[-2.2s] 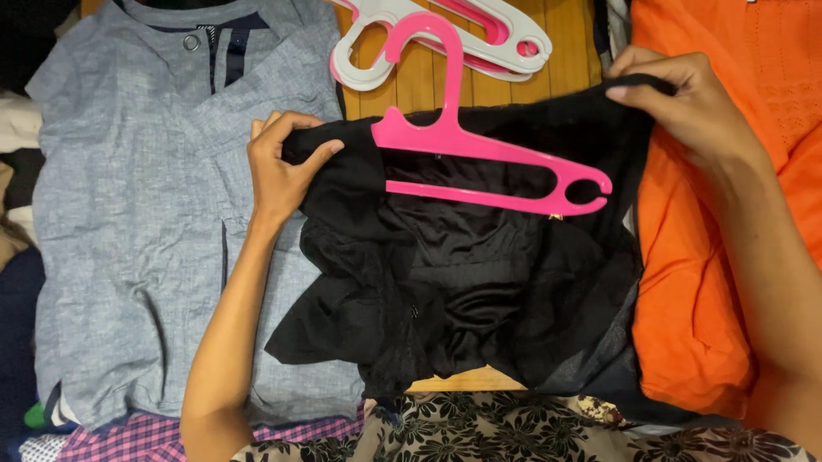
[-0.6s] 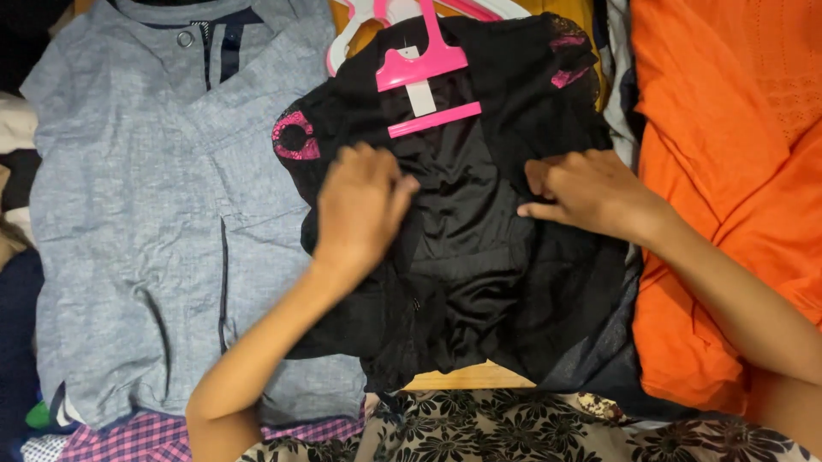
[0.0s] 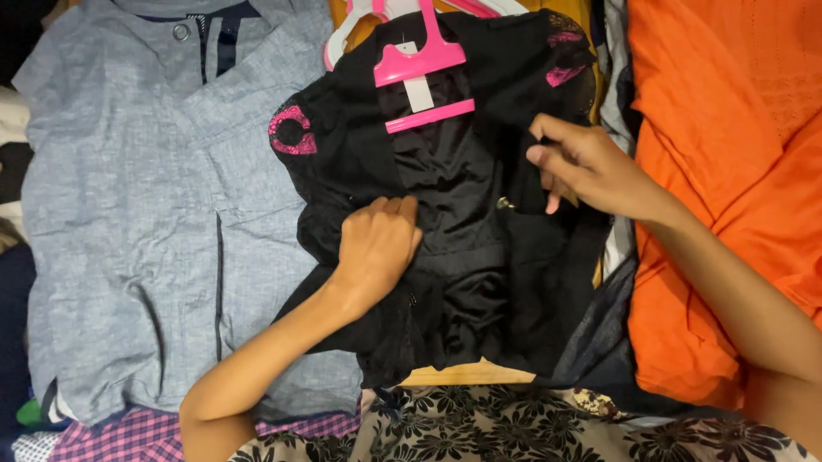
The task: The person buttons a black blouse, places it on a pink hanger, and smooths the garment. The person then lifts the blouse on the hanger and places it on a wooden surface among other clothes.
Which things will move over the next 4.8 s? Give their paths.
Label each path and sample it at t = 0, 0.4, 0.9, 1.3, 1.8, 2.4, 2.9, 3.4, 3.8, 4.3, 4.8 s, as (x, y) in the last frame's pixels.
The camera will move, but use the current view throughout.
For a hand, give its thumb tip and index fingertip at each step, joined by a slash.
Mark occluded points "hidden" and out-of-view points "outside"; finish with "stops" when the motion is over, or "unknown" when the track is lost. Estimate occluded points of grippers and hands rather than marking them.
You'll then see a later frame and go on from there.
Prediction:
left hand: (413, 227)/(405, 218) (411, 246)/(419, 209) (416, 244)/(405, 230) (430, 233)/(436, 217) (423, 186)/(443, 155) (443, 193)/(448, 168) (429, 231)/(434, 218) (431, 216)/(432, 195) (422, 206)/(432, 160) (445, 213)/(418, 156) (427, 192)/(408, 160)
right hand: (537, 157)/(526, 159) (497, 196)/(491, 162) (527, 270)/(494, 249) (521, 247)/(522, 227) (525, 201)/(534, 200) (469, 210)/(465, 189) (518, 205)/(527, 199) (505, 195)/(513, 180) (515, 206)/(518, 197) (493, 207)/(480, 188) (527, 171)/(524, 142)

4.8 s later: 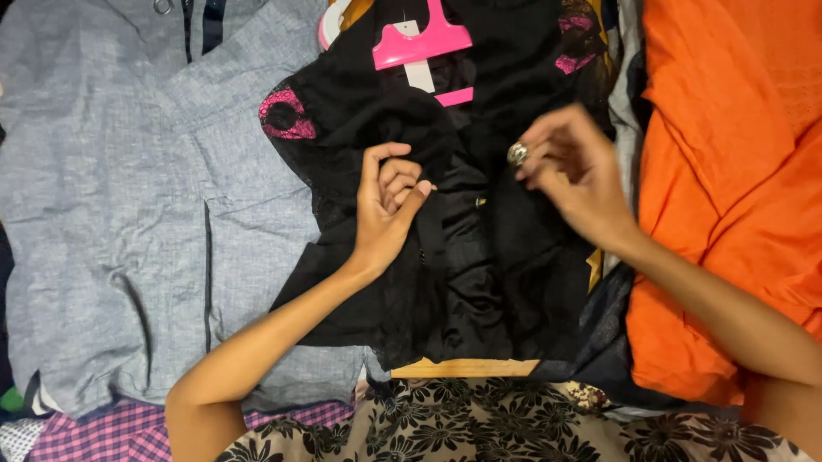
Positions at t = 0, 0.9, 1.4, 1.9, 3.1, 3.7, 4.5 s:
left hand: (426, 185)/(406, 150) (421, 185)/(412, 164) (428, 185)/(416, 166) (438, 195)/(428, 173) (445, 201)/(440, 182) (455, 208)/(449, 186) (457, 212)/(460, 193)
right hand: (531, 164)/(529, 134) (492, 259)/(516, 239) (550, 244)/(555, 229) (483, 267)/(459, 245) (485, 207)/(500, 189) (475, 211)/(475, 208) (472, 214)/(480, 208)

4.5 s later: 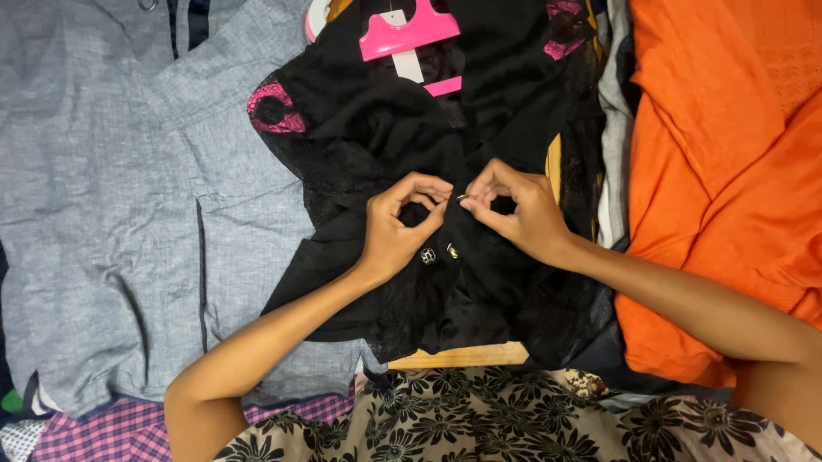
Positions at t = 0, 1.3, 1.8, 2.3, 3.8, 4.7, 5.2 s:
left hand: (448, 203)/(450, 184) (455, 210)/(453, 190) (453, 212)/(449, 193) (456, 209)/(455, 193) (462, 213)/(456, 207) (459, 209)/(452, 201) (455, 203)/(452, 202)

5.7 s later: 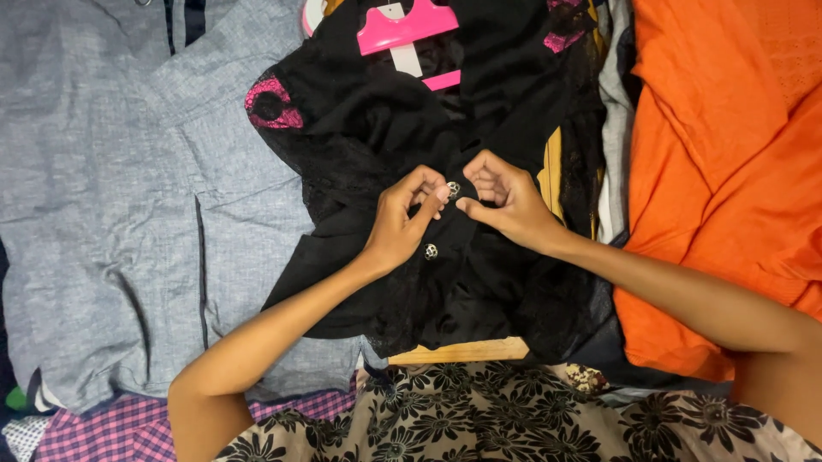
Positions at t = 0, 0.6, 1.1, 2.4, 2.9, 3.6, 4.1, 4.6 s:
left hand: (443, 189)/(446, 194) (437, 192)/(424, 175) (461, 262)/(459, 240) (443, 219)/(435, 206) (438, 205)/(445, 210) (449, 222)/(453, 211) stops
right hand: (459, 202)/(461, 178) (467, 186)/(441, 180) (458, 212)/(472, 183) (456, 218)/(460, 211) (459, 215)/(460, 209) (460, 221)/(460, 214) (454, 221)/(448, 207) (455, 221)/(456, 212)

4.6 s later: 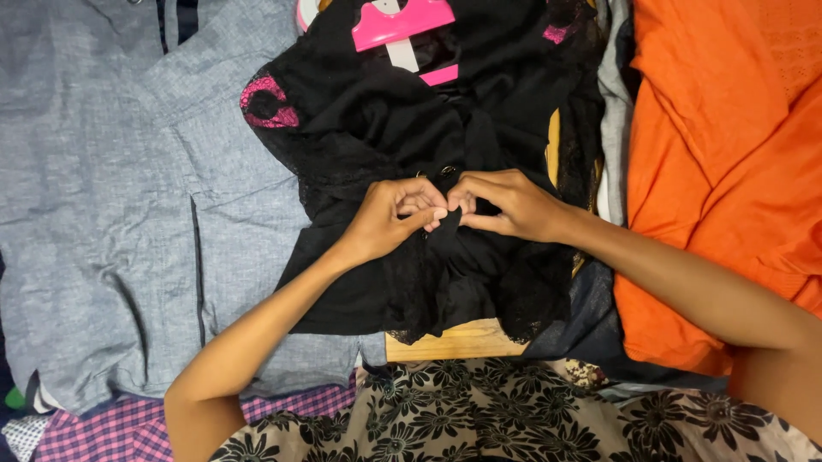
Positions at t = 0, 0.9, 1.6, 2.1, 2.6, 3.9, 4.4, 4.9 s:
black blouse: (437, 160) (437, 159) (437, 159) (436, 165) (434, 173) (437, 181) (441, 176) (444, 186)
left hand: (443, 216)/(448, 208) (442, 201)/(444, 197) (460, 245)/(442, 228) (420, 283)/(412, 268) (373, 204)/(382, 178) (430, 283)/(429, 257) (401, 341)/(414, 285) (420, 336)/(415, 295)
right hand: (455, 219)/(455, 210) (460, 207)/(460, 203) (468, 200)/(467, 195) (469, 207)/(465, 208) (478, 295)/(484, 291) (486, 262)/(455, 263) (559, 333)/(516, 307) (531, 281)/(503, 264)

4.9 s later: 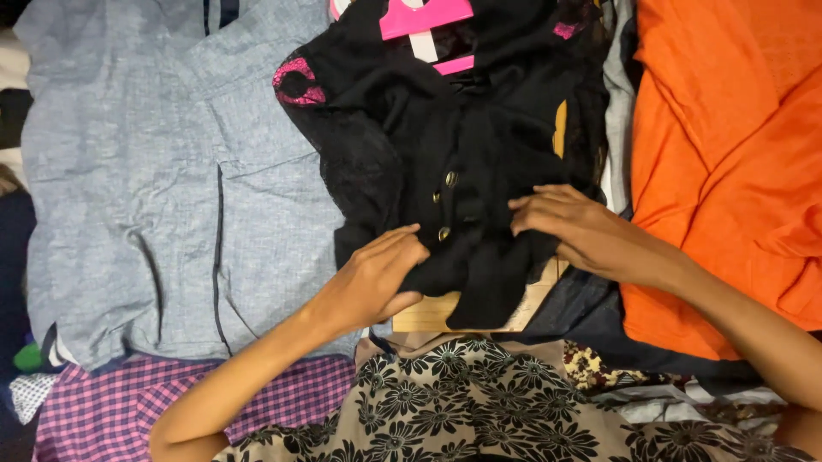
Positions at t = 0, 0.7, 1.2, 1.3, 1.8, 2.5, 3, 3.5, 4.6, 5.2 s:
black blouse: (460, 157) (452, 180) (455, 227) (455, 227) (460, 175) (456, 174) (457, 181) (680, 139) outside outside
pink plastic hanger: (433, 15) (447, 46) (458, 100) (459, 98) (452, 87) (458, 85) (464, 110) (733, 87) outside outside
left hand: (430, 296)/(427, 261) (420, 363)/(425, 275) (422, 382)/(394, 348) (422, 365)/(391, 325) (364, 178)/(378, 109) (382, 136)/(376, 95) (369, 160)/(356, 131) (491, 154)/(520, 109) outside outside
right hand: (538, 248)/(511, 235) (580, 294)/(523, 248) (579, 289)/(518, 241) (544, 277)/(513, 248) (555, 138)/(534, 115) (548, 142)/(528, 112) (573, 159)/(558, 133) outside outside outside

